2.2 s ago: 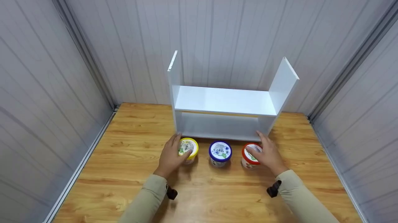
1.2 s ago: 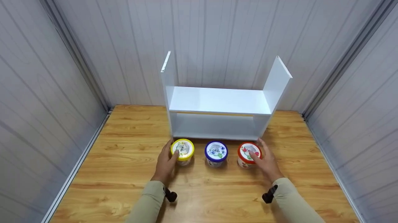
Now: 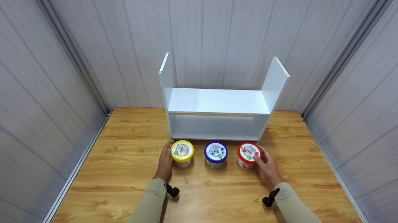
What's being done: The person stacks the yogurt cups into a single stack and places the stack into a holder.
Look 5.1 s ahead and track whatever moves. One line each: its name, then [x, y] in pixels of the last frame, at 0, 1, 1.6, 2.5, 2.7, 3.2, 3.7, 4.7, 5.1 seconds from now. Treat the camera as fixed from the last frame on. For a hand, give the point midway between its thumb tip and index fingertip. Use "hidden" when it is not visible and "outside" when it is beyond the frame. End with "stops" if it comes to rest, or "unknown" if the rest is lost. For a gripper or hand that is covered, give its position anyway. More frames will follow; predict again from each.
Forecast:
yogurt cup with red lid: [248, 155] [249, 155] [249, 155] [247, 152] [247, 150] [245, 148] [243, 145] [238, 139] [235, 138]
right hand: [254, 149] [253, 153] [253, 153] [251, 149] [252, 148] [249, 145] [246, 142] [242, 136] [239, 135]

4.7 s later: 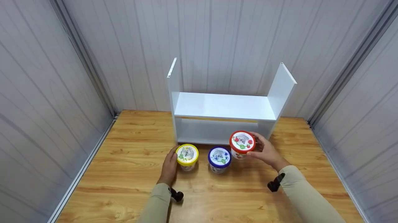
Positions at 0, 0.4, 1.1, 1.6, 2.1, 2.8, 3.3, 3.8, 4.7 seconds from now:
yogurt cup with red lid: [242, 144] [239, 143] [232, 142] [226, 141] [220, 142] [213, 142] [209, 142] [206, 142] [201, 143]
right hand: [246, 142] [243, 141] [236, 139] [230, 138] [224, 138] [216, 139] [212, 138] [209, 139] [204, 139]

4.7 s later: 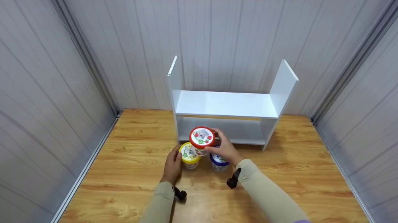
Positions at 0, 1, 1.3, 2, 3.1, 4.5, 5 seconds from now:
yogurt cup with red lid: [202, 141] [195, 142] [193, 143] [191, 144] stops
right hand: [206, 137] [199, 139] [196, 140] [194, 140] [192, 140] [201, 139] [214, 138]

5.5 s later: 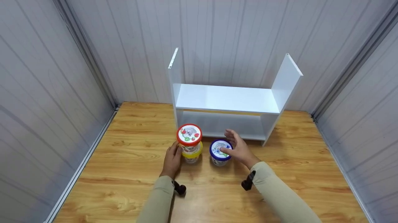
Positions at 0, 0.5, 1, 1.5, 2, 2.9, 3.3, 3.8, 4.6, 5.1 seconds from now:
right hand: [221, 138] [225, 144] [225, 148] [225, 150] [225, 150] [225, 148] [224, 149] [225, 149] [224, 149] [225, 146]

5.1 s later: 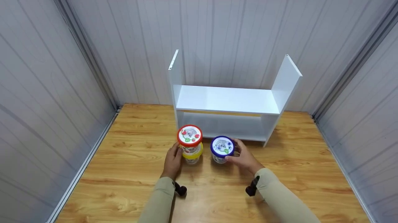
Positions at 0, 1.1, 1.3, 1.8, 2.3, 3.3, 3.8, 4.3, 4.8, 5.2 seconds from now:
yogurt cup with blue lid: [222, 149] [221, 143] [222, 142] [221, 139] [220, 137] [218, 130] [216, 127] [213, 124] [210, 122] [206, 122]
right hand: [226, 147] [226, 140] [226, 139] [225, 137] [224, 135] [222, 127] [219, 123] [217, 120] [213, 118] [209, 118]

